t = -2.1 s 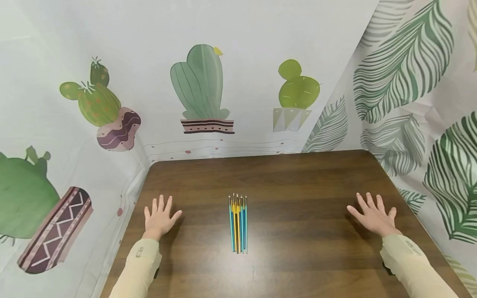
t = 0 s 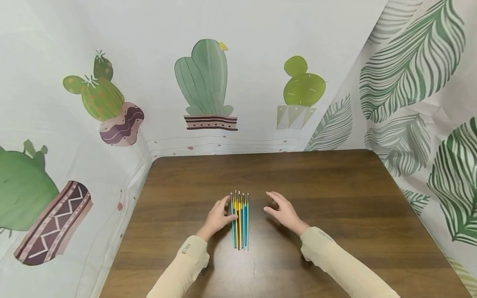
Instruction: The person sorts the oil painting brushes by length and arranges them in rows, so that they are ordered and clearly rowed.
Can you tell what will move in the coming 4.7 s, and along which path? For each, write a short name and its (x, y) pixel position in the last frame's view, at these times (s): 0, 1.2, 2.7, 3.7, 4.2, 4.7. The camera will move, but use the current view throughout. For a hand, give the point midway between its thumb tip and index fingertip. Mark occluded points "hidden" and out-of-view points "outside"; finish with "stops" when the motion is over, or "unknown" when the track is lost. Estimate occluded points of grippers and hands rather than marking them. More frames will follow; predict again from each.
mint green paintbrush: (248, 222) (248, 222) (254, 223) (256, 224) (266, 212) (288, 192)
left hand: (234, 206) (239, 216) stops
right hand: (266, 201) (250, 217) (253, 218) (254, 218) (265, 207) (288, 187)

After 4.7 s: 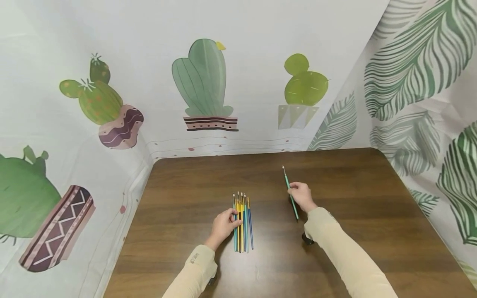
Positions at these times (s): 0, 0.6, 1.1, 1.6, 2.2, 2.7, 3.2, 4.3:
mint green paintbrush: (291, 194) (305, 188) stops
right hand: (290, 188) (304, 184) (306, 183) (305, 183) (305, 181) (308, 182) (298, 179) (252, 217)

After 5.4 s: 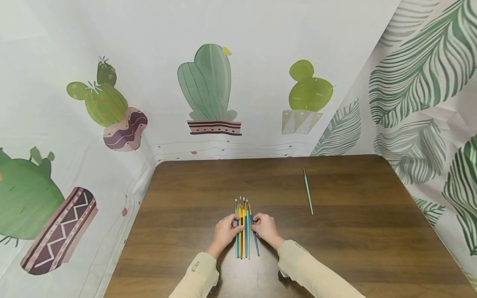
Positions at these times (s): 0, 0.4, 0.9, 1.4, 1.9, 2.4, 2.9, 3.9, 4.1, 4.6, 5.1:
blue paintbrush with gold ferrule: (254, 228) (255, 229) (255, 230) (255, 230) (255, 231) (255, 231) (255, 230) (258, 231) (267, 228) (304, 232) (322, 244)
right hand: (253, 225) (253, 225) (253, 226) (253, 226) (254, 225) (253, 225) (253, 226) (256, 225) (265, 223) (302, 226) (320, 239)

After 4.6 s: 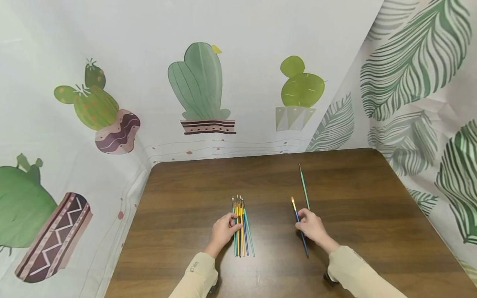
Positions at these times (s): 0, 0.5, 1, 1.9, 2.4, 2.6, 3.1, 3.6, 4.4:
blue paintbrush with gold ferrule: (300, 228) (318, 240) stops
right hand: (299, 222) (316, 234) (317, 235) (318, 237) (318, 236) (313, 229) (273, 218) (250, 227) (249, 227)

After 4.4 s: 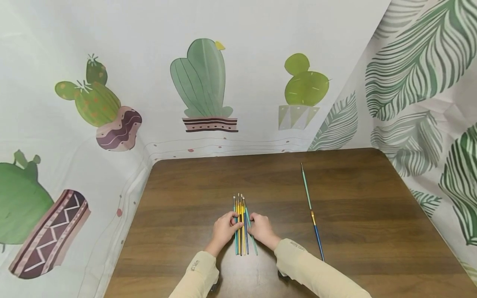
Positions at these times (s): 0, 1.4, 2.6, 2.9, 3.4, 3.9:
mint green paintbrush: (250, 227) (251, 226) (252, 226) (251, 226) (252, 225) (258, 217)
right hand: (250, 225) (249, 223) (251, 224) (251, 225) (251, 224) (258, 218)

